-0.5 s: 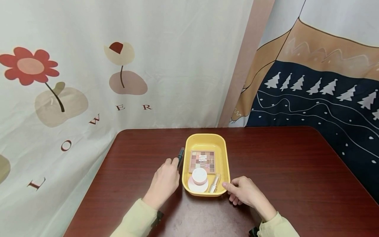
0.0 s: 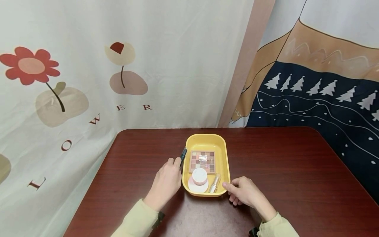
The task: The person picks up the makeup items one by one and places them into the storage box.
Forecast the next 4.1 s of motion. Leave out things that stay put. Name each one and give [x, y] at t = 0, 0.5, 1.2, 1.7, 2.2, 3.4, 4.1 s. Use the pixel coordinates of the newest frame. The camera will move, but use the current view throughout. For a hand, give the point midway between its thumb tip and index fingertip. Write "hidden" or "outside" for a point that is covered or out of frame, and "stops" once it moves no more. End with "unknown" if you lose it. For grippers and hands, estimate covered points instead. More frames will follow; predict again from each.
dark slim makeup pen: [183, 157] [187, 158] [194, 159] [196, 161] [197, 162] [196, 161] [193, 160]
left hand: [173, 167] [178, 168] [186, 167] [188, 166] [188, 167] [193, 173] [192, 175]

